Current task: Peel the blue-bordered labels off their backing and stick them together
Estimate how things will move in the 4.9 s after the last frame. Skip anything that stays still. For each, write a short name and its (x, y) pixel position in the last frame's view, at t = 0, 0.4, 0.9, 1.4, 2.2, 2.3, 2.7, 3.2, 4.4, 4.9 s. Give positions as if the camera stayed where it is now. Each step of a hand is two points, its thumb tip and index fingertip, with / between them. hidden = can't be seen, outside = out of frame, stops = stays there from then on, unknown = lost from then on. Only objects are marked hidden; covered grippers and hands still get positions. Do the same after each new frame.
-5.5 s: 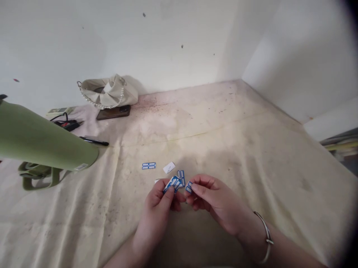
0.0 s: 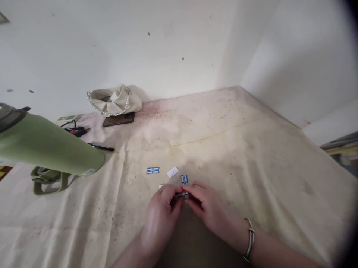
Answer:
stack of blue-bordered labels: (181, 194) (185, 189) (171, 182) (175, 184) (185, 193) (185, 193) (188, 194) (177, 191) hidden hidden
left hand: (178, 198)/(185, 194) (180, 196)/(183, 194) (168, 187)/(170, 188) (172, 188)/(172, 191) (186, 199)/(187, 201) (187, 199)/(187, 201) (188, 200)/(187, 204) (176, 192)/(175, 199) unknown
right hand: (189, 199)/(180, 196) (190, 191)/(188, 195) (195, 197)/(192, 185) (195, 199)/(197, 201) (191, 198)/(190, 201) (190, 198)/(193, 202) (189, 199)/(191, 195) (191, 192)/(190, 184) unknown

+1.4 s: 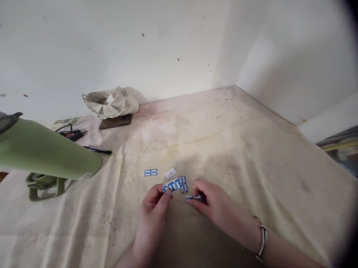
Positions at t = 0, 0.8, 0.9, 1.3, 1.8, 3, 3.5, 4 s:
stack of blue-bordered labels: (172, 186) (182, 195) (183, 195) (186, 196) (174, 193) hidden hidden (183, 191)
left hand: (169, 190)/(170, 193) (184, 201)/(185, 203) (185, 201)/(185, 203) (186, 203)/(185, 206) (174, 194)/(172, 201) unknown
right hand: (193, 201)/(195, 202) (189, 200)/(188, 203) (188, 200)/(191, 204) (187, 201)/(189, 197) (189, 194)/(187, 186) unknown

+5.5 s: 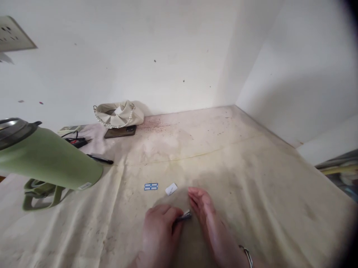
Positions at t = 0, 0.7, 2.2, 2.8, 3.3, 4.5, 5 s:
stack of blue-bordered labels: (184, 217) (181, 212) (185, 216) (187, 217) (183, 217) (180, 217) (182, 208)
blue-bordered label piece: (151, 187) (151, 187) (151, 187) (151, 187) (151, 187) (151, 188) (176, 216)
left hand: (178, 220)/(184, 219) (174, 213)/(177, 210) (171, 220)/(178, 224) (179, 223)/(186, 229) (181, 222)/(180, 224) (145, 191)/(145, 182) (170, 215)/(169, 219)

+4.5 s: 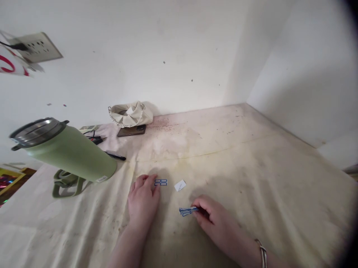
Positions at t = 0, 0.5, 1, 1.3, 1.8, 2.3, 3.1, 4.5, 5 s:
stack of blue-bordered labels: (189, 211) (191, 203) (190, 210) (183, 203) (187, 208) (192, 206) (200, 196) (191, 209) (191, 213)
blue-bordered label piece: (161, 182) (186, 208) hidden hidden hidden hidden hidden hidden hidden
left hand: (156, 185)/(155, 177) (179, 208)/(178, 212) (181, 212)/(184, 206) (178, 208)/(181, 206) (183, 211)/(185, 213) (186, 210)/(188, 209) (178, 203)/(183, 186) (184, 213)/(184, 208) (188, 212)/(187, 207)
right hand: (196, 211)/(194, 215) (197, 207)/(197, 210) (197, 215)/(194, 218) (206, 213)/(192, 195) (198, 217)/(191, 203) (195, 208)/(195, 214) (202, 197)/(202, 200) (195, 210)/(199, 213) (190, 214)/(199, 220)

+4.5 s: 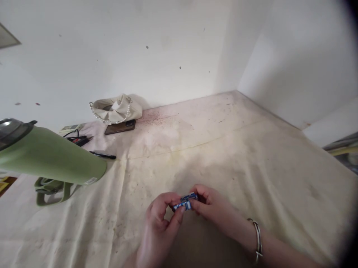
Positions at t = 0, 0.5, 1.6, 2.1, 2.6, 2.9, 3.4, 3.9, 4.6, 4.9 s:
stack of blue-bordered labels: (185, 202) (185, 206) (187, 208) (184, 200) (183, 209) (182, 208) (184, 200) (180, 196) (179, 198) (183, 196)
left hand: (178, 207)/(178, 202) (182, 205)/(180, 201) (187, 207)/(187, 208) (183, 205)/(180, 199) (186, 216)/(183, 202) (185, 214)/(183, 202) (179, 205)/(178, 201) (176, 199)/(179, 197) (177, 200)/(181, 198) (177, 199)/(182, 197)
right hand: (189, 202)/(193, 205) (184, 208)/(193, 212) (187, 217)/(177, 203) (189, 202)/(190, 205) (188, 208)/(184, 209) (187, 207)/(182, 211) (187, 203)/(190, 208) (194, 199)/(190, 181) (187, 210)/(183, 189) (189, 204)/(184, 190)

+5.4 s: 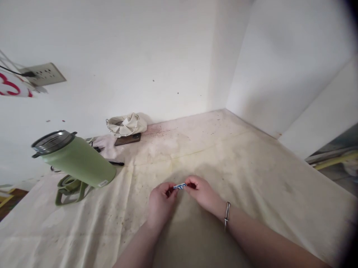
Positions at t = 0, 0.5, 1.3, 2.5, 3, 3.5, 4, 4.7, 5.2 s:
stack of blue-bordered labels: (180, 186) (182, 185) (183, 194) (183, 187) (183, 191) (182, 191) (182, 193) stops
left hand: (175, 190)/(177, 189) (177, 189)/(179, 188) (182, 195)/(182, 196) (183, 189)/(183, 191) (188, 198)/(185, 187) (188, 197)/(186, 191) (189, 199)/(185, 187) (174, 189)/(181, 191) (180, 189)/(181, 198)
right hand: (185, 187)/(185, 189) (185, 186)/(187, 189) (186, 197)/(185, 196) (183, 189)/(185, 190) (185, 192)/(181, 192) (185, 193)/(183, 194) (185, 194)/(183, 196) (185, 193)/(187, 198) (183, 191)/(188, 200)

